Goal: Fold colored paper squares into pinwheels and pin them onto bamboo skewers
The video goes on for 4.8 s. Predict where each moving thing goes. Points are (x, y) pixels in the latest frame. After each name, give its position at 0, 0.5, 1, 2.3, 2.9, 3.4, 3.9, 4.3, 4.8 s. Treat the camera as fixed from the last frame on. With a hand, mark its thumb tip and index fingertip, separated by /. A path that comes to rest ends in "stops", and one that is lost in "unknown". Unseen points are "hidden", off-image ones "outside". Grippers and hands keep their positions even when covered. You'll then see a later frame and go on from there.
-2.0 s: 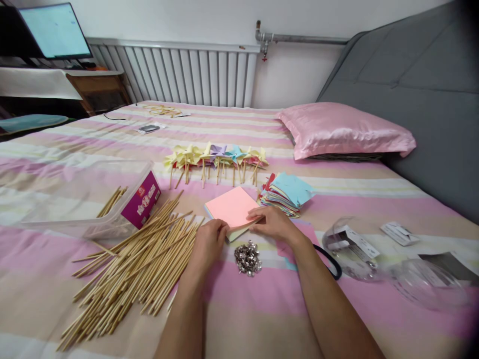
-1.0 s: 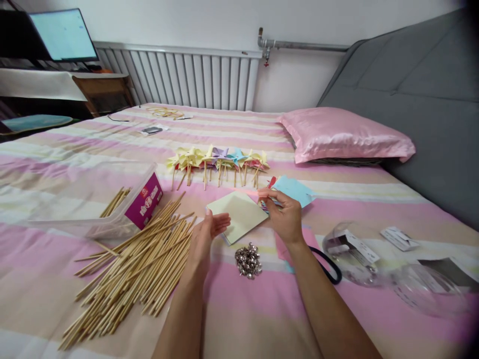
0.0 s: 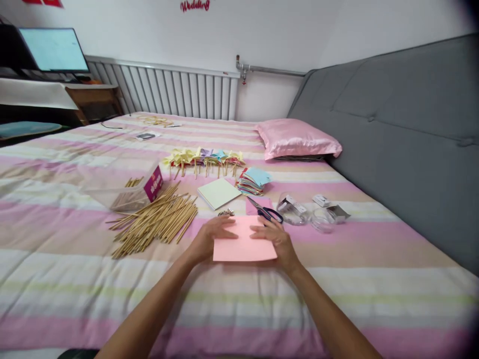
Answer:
pink paper square: (244, 239) (237, 276) (237, 261) (233, 268) (233, 280) (234, 269) stops
left hand: (234, 246)/(238, 241) (212, 285)/(224, 277) (218, 263)/(216, 278) (218, 272)/(210, 265) (221, 293)/(231, 285) (214, 275)/(209, 285) (213, 269)/(208, 284) stops
right hand: (259, 240)/(250, 240) (258, 291)/(249, 282) (253, 263)/(261, 278) (254, 262)/(259, 274) (249, 290)/(234, 282) (252, 271)/(255, 284) (251, 264)/(263, 279) stops

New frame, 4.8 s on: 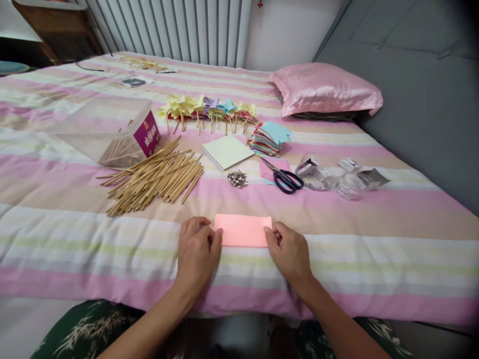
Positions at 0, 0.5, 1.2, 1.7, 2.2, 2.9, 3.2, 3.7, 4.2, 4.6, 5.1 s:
pink paper square: (243, 230) (243, 230) (244, 230) (244, 231) (246, 230) (245, 231) (245, 232) (246, 232) (250, 231) (249, 231) (249, 252)
left hand: (219, 230)/(215, 243) (221, 227)/(216, 240) (235, 239)/(238, 240) (264, 291)/(256, 241) (266, 289)/(248, 246) (255, 293)/(239, 245) (252, 285)/(229, 243) (241, 269)/(220, 243) (221, 249)/(216, 248) (220, 246)/(209, 226) (218, 245)/(207, 219)
right hand: (268, 229)/(276, 242) (269, 228)/(274, 240) (268, 229)/(273, 237) (269, 228)/(272, 232) (249, 258)/(240, 234) (254, 276)/(245, 246) (263, 267)/(254, 244) (279, 248)/(276, 252) (269, 246)/(285, 216) (266, 245)/(281, 220) (265, 256)/(263, 253)

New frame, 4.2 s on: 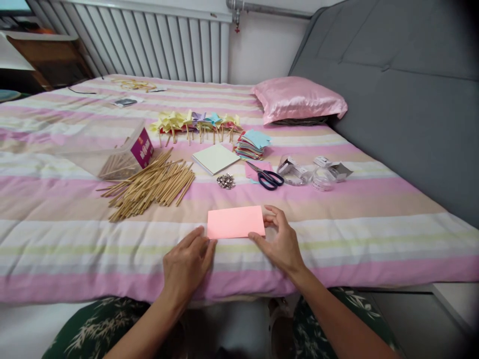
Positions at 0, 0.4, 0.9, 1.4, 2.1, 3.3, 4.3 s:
pink paper square: (236, 222) (235, 223) (236, 239) (240, 226) (226, 232) stops
left hand: (213, 240)/(208, 240) (211, 238)/(202, 222) (210, 237)/(199, 215) (218, 243)/(212, 218) (200, 244)/(212, 242) (215, 237)/(209, 249) (208, 234)/(204, 246)
right hand: (252, 233)/(265, 208) (250, 233)/(261, 211) (248, 240)/(247, 239) (252, 235)/(242, 235) (260, 240)/(244, 237) (252, 228)/(262, 243) (251, 225)/(256, 233)

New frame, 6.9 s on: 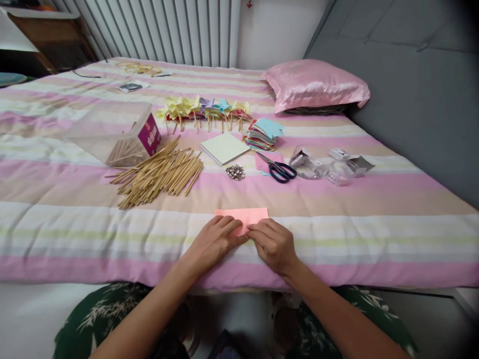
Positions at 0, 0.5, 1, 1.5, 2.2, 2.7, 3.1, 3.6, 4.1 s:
pink paper square: (242, 220) (242, 224) (242, 217) (247, 217) (230, 193) (238, 204) (238, 218) (243, 208) (237, 205)
left hand: (241, 240)/(252, 236) (223, 238)/(230, 239) (207, 234)/(221, 239) (207, 223)/(220, 229) (193, 188)/(216, 193) (216, 204)/(220, 201) (220, 211)/(219, 206) (225, 215)/(209, 184) (215, 205)/(217, 197)
right hand: (257, 232)/(246, 235) (278, 239)/(262, 239) (270, 230)/(274, 215) (285, 198)/(268, 205) (254, 193)/(261, 173) (256, 208)/(256, 191) (256, 221)/(253, 199) (267, 198)/(259, 202) (262, 201)/(254, 200)

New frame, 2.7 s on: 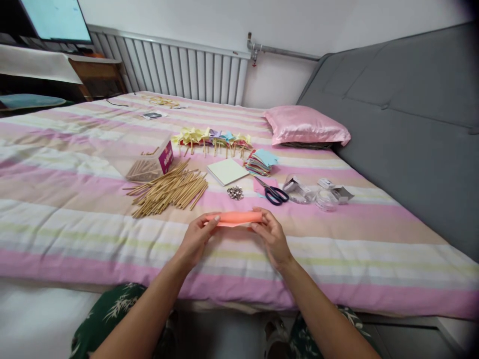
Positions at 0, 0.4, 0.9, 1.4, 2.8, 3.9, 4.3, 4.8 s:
pink paper square: (238, 218) (237, 230) (242, 223) (237, 219) (240, 222) (242, 242) (245, 236) (240, 235)
left hand: (220, 217)/(224, 216) (224, 224)/(222, 220) (227, 227)/(216, 201) (219, 218)/(221, 212) (215, 216)/(213, 199) (222, 258)/(241, 237) (229, 242)/(225, 250) (224, 237)/(220, 241)
right hand: (253, 223)/(254, 209) (252, 233)/(251, 215) (262, 215)/(256, 219) (258, 217)/(251, 217) (257, 228)/(255, 213) (258, 258)/(243, 240) (266, 245)/(260, 249) (261, 234)/(258, 235)

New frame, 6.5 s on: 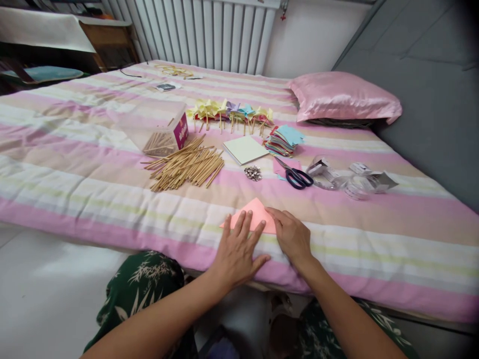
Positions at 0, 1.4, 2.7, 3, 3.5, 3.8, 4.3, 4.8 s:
pink paper square: (254, 218) (259, 214) (259, 214) (259, 215) (259, 215) (259, 215) (259, 214) (263, 211)
right hand: (276, 216)/(267, 208) (292, 230)/(295, 235) (285, 227)/(292, 221) (290, 224)/(291, 218) (267, 227)/(268, 225) (269, 227)/(271, 227) (295, 227)/(297, 221) (280, 223)/(281, 226)

